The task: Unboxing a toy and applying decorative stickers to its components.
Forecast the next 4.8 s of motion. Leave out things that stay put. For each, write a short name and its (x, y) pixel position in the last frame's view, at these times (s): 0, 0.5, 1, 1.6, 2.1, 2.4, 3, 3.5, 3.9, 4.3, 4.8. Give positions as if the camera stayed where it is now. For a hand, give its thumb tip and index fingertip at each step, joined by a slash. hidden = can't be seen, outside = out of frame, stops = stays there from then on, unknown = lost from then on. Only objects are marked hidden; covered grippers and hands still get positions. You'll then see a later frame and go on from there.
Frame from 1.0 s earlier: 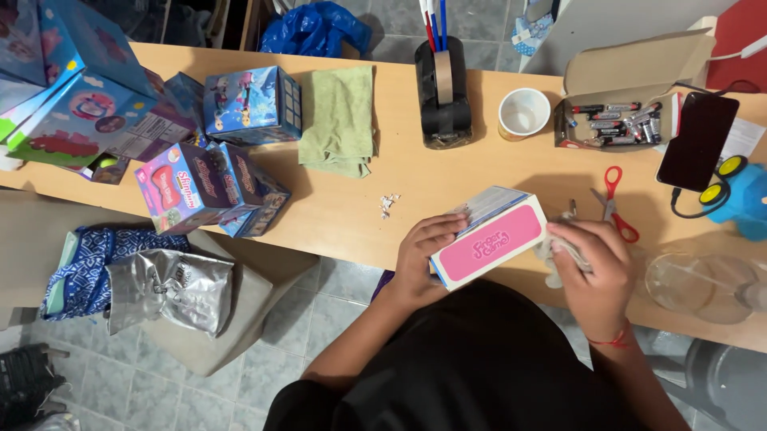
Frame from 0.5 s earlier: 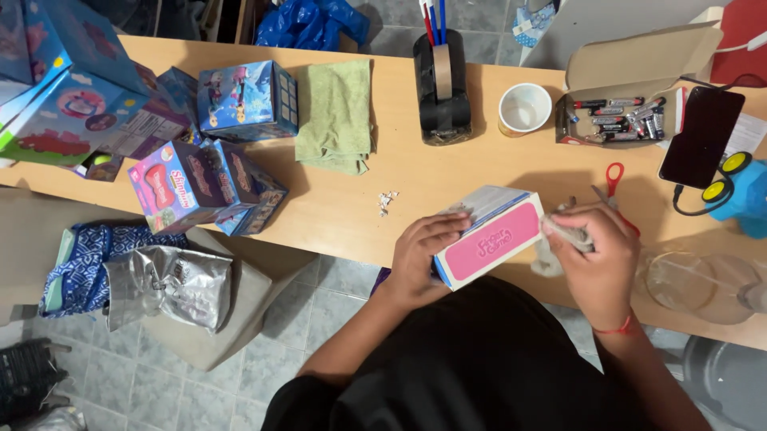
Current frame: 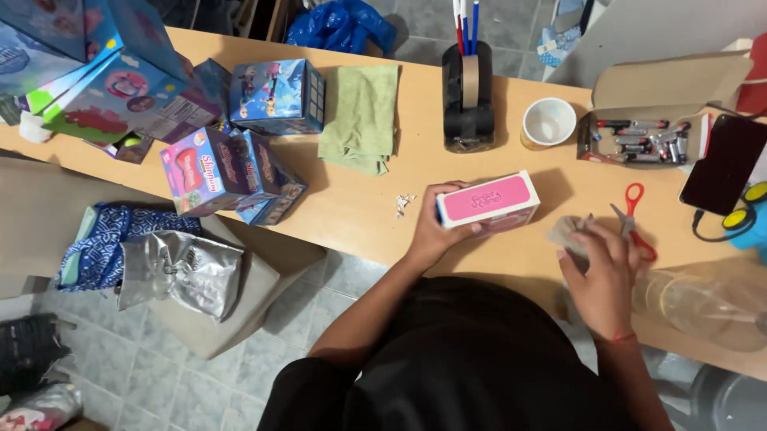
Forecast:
pink and white toy box: (487, 204) (479, 224) (489, 230) (483, 227) stops
black tape dispenser with pens: (469, 96) (469, 96) (469, 96) (468, 90) (456, 89) (413, 95) (409, 94) (414, 97) (412, 96) (410, 88) (411, 89)
strip of clear tape: hidden hidden hidden hidden hidden hidden hidden hidden (424, 153) (424, 142) (409, 155)
left hand: (481, 230)/(454, 192) (444, 206)/(443, 163) (503, 217)/(515, 209) (448, 176)/(437, 145) (445, 144)/(438, 130) (409, 152)/(405, 138) (403, 151)/(402, 135) (405, 152)/(404, 136) (400, 149)/(400, 133) (398, 143)/(397, 126) (396, 137)/(394, 120)
right hand: (563, 254)/(575, 235) (524, 248)/(511, 240) (461, 281)/(453, 249) (467, 124)/(491, 108) (464, 121)/(469, 119) (429, 124)/(432, 124) (419, 130)/(417, 136) (413, 151)/(413, 166) (424, 152)/(420, 161) (421, 141)/(421, 153) (439, 137)/(441, 151)

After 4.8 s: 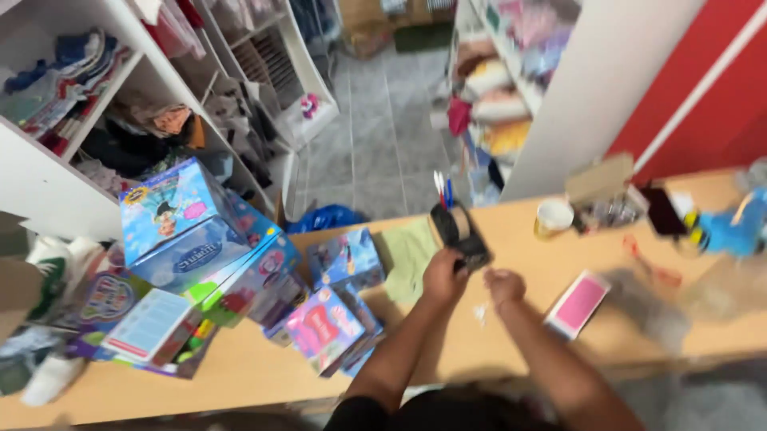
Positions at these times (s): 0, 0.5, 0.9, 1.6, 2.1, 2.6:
strip of clear tape: (486, 280) (502, 286) (552, 306) (614, 298) (579, 353) (585, 346)
left hand: (468, 270)/(462, 258) (501, 287)/(493, 270) (550, 310)/(545, 303) (617, 300)/(612, 298) (561, 350)/(562, 346) (566, 341)/(565, 338)
right hand: (482, 268)/(486, 280) (529, 270)/(500, 288) (579, 297)/(550, 309) (639, 258)/(636, 261) (655, 220)/(677, 212) (641, 220)/(680, 205)

